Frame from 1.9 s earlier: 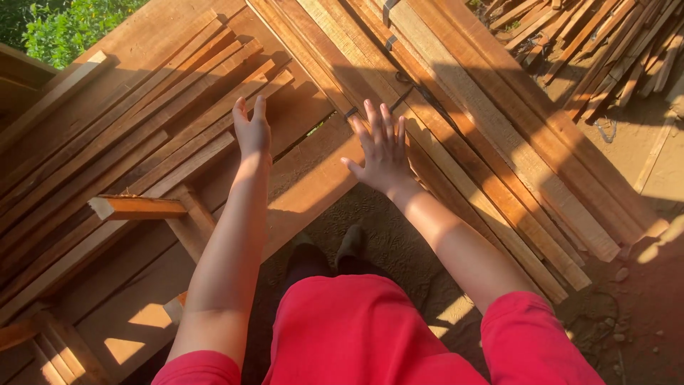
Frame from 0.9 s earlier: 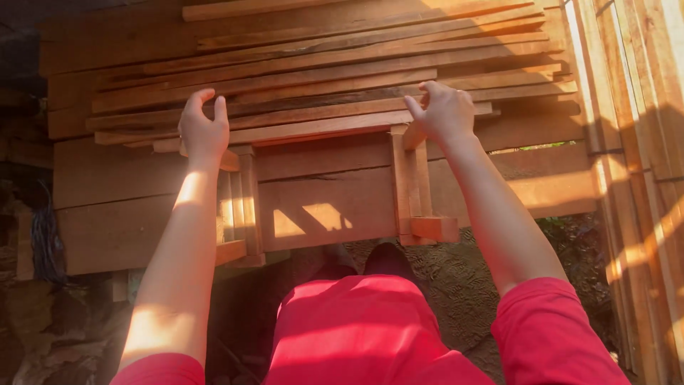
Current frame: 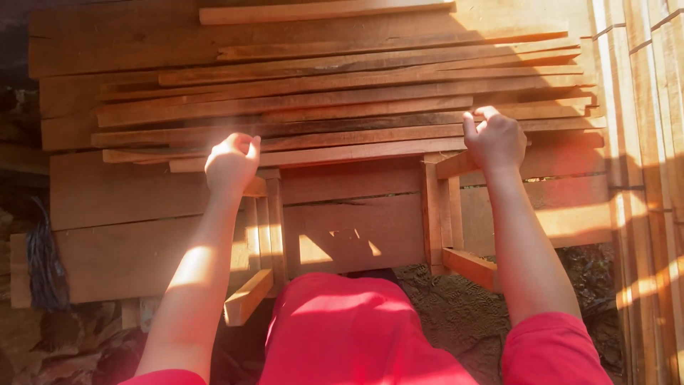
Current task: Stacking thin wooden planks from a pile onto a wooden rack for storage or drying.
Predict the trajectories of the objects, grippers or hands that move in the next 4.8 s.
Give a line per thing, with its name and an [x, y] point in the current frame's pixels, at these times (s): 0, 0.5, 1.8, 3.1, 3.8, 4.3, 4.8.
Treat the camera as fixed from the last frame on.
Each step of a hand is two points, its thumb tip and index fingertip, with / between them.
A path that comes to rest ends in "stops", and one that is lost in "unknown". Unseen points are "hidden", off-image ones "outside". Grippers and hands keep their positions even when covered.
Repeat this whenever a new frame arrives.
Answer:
thin light-brown wooden plank: [369, 60] [369, 60] [348, 69] [352, 112] [345, 137] [338, 193] [338, 187]
left hand: [256, 141]/[249, 145] [254, 137]/[248, 142] [295, 77]/[277, 63] [294, 133]/[285, 111] [302, 152]/[294, 118] [312, 207]/[310, 185] [319, 198]/[317, 183]
right hand: [467, 117]/[477, 117] [468, 116]/[478, 116] [368, 74]/[385, 68] [378, 125]/[384, 104] [368, 148]/[368, 124] [365, 199]/[377, 178] [359, 196]/[368, 180]

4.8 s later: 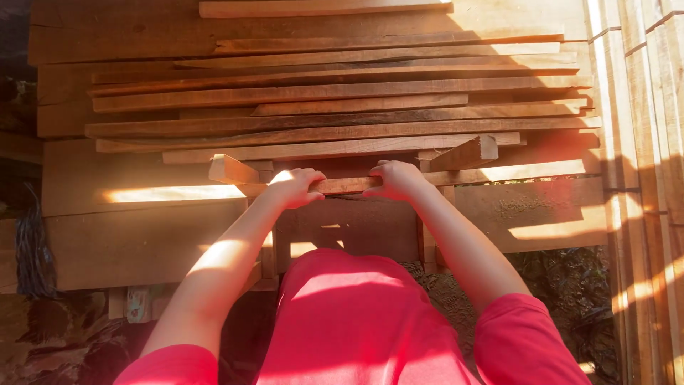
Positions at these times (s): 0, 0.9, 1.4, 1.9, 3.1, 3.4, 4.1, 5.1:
thin light-brown wooden plank: [344, 185] [339, 190] [339, 204] [339, 218] [336, 261] [338, 274] stops
left hand: [322, 197]/[320, 181] [319, 199]/[307, 184] [319, 213]/[309, 197] [313, 229]/[309, 213] [313, 265]/[308, 255] [312, 283]/[307, 268] [306, 279]/[300, 266] [305, 289]/[302, 268]
right hand: [364, 195]/[373, 179] [366, 185]/[377, 180] [366, 200]/[376, 196] [367, 226]/[380, 213] [366, 265]/[373, 255] [367, 279]/[374, 266] [372, 274]/[382, 263] [370, 283]/[375, 264]

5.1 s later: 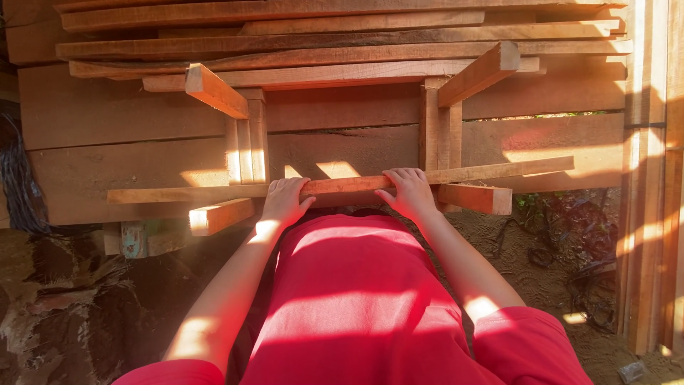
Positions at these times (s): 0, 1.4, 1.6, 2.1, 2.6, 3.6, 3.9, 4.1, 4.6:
thin light-brown wooden plank: [344, 185] [343, 171] stops
long brown wooden plank: [342, 6] [342, 6] [342, 6] [342, 6] [346, 7] [352, 28] [349, 67] [354, 75] [358, 98]
left hand: [312, 199]/[308, 180] [300, 66]/[306, 45] [297, 74]/[305, 45] [310, 31]/[291, 11] [302, 16]/outside [300, 25]/[272, 42] [304, 66]/[281, 72] [309, 84]/[299, 69] [316, 105]/[311, 95]
right hand: [380, 192]/[384, 174] [386, 83]/[381, 41] [386, 73]/[380, 35] [373, 25]/outside [378, 17]/outside [390, 23]/[414, 20] [389, 68]/[401, 61] [390, 82]/[396, 66] [382, 105]/[388, 97]

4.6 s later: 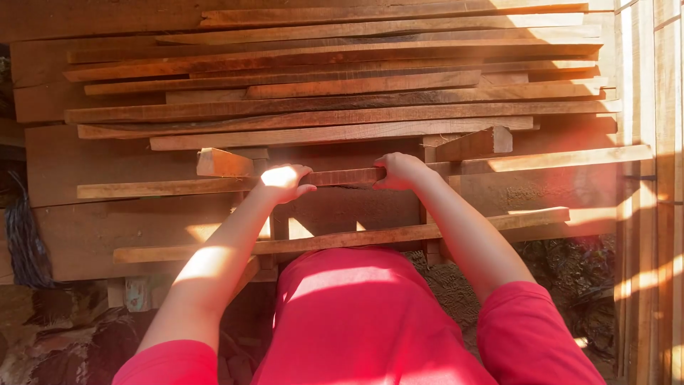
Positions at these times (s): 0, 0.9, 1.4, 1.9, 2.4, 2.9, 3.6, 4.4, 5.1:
long brown wooden plank: [353, 176] [343, 196] [341, 213] [342, 225] [342, 225] [341, 226] [339, 220] [339, 239] [340, 214]
left hand: [313, 188]/[308, 175] [316, 205]/[306, 189] [312, 219]/[304, 206] [315, 229]/[308, 212] [310, 233]/[304, 213] [318, 228]/[306, 217] [316, 228]/[306, 209] [320, 255]/[306, 233] [313, 225]/[307, 215]
right hand: [376, 188]/[382, 178] [359, 201]/[370, 187] [358, 220]/[372, 204] [358, 229]/[368, 212] [362, 230]/[368, 215] [359, 225]/[371, 219] [357, 226]/[364, 208] [358, 253]/[364, 229] [358, 225]/[364, 210]

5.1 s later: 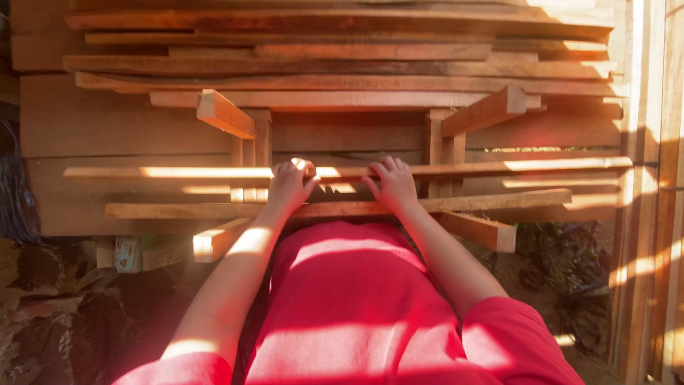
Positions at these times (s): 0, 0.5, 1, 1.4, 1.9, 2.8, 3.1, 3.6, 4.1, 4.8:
long brown wooden plank: [346, 172] [347, 193] stops
long wooden plank with dark bark edge: [348, 82] [348, 82] [348, 82] [348, 82] [348, 89] [354, 54] [350, 98] [346, 134] [330, 144] [335, 158]
left hand: [319, 182]/[312, 172] [319, 190]/[316, 193] [321, 139]/[316, 127] [315, 112]/[299, 82] [315, 106]/[302, 86] [327, 82]/[323, 42] [325, 122]/[297, 107] [331, 155]/[307, 149] [329, 155]/[323, 144] [325, 155]/[316, 157]
right hand: [365, 181]/[371, 167] [366, 190]/[370, 191] [373, 124]/[380, 110] [370, 105]/[387, 79] [375, 97]/[386, 83] [377, 61]/[384, 36] [374, 120]/[383, 88] [381, 152]/[391, 145] [362, 157]/[368, 148] [359, 149]/[369, 156]

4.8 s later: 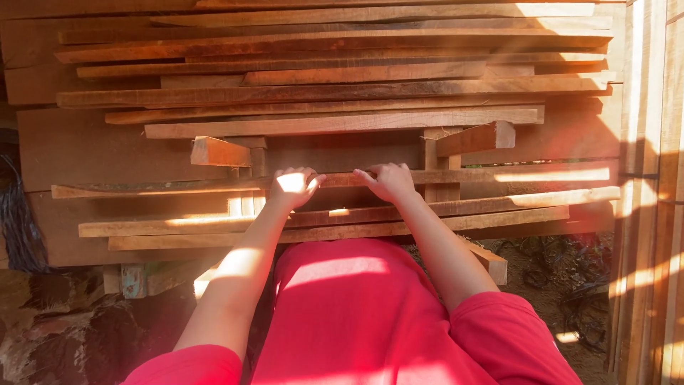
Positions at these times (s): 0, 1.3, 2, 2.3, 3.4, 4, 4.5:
long wooden plank with dark bark edge: [333, 180] [334, 200] [331, 197] [332, 196] [336, 189] stops
long reddish-orange wooden plank: [332, 42] [332, 42] [332, 42] [332, 42] [332, 42] [333, 54] [349, 52]
left hand: [323, 177]/[314, 177] [318, 204]/[311, 194] [330, 216]/[308, 184] [331, 217]/[308, 185] [322, 130]/[317, 123] [296, 72]/[278, 41] [282, 69]/[279, 52]
right hand: [357, 171]/[368, 175] [357, 199]/[367, 190] [356, 195]/[364, 185] [350, 197]/[361, 186] [373, 99]/[378, 92] [371, 67]/[382, 39] [374, 62]/[386, 40]

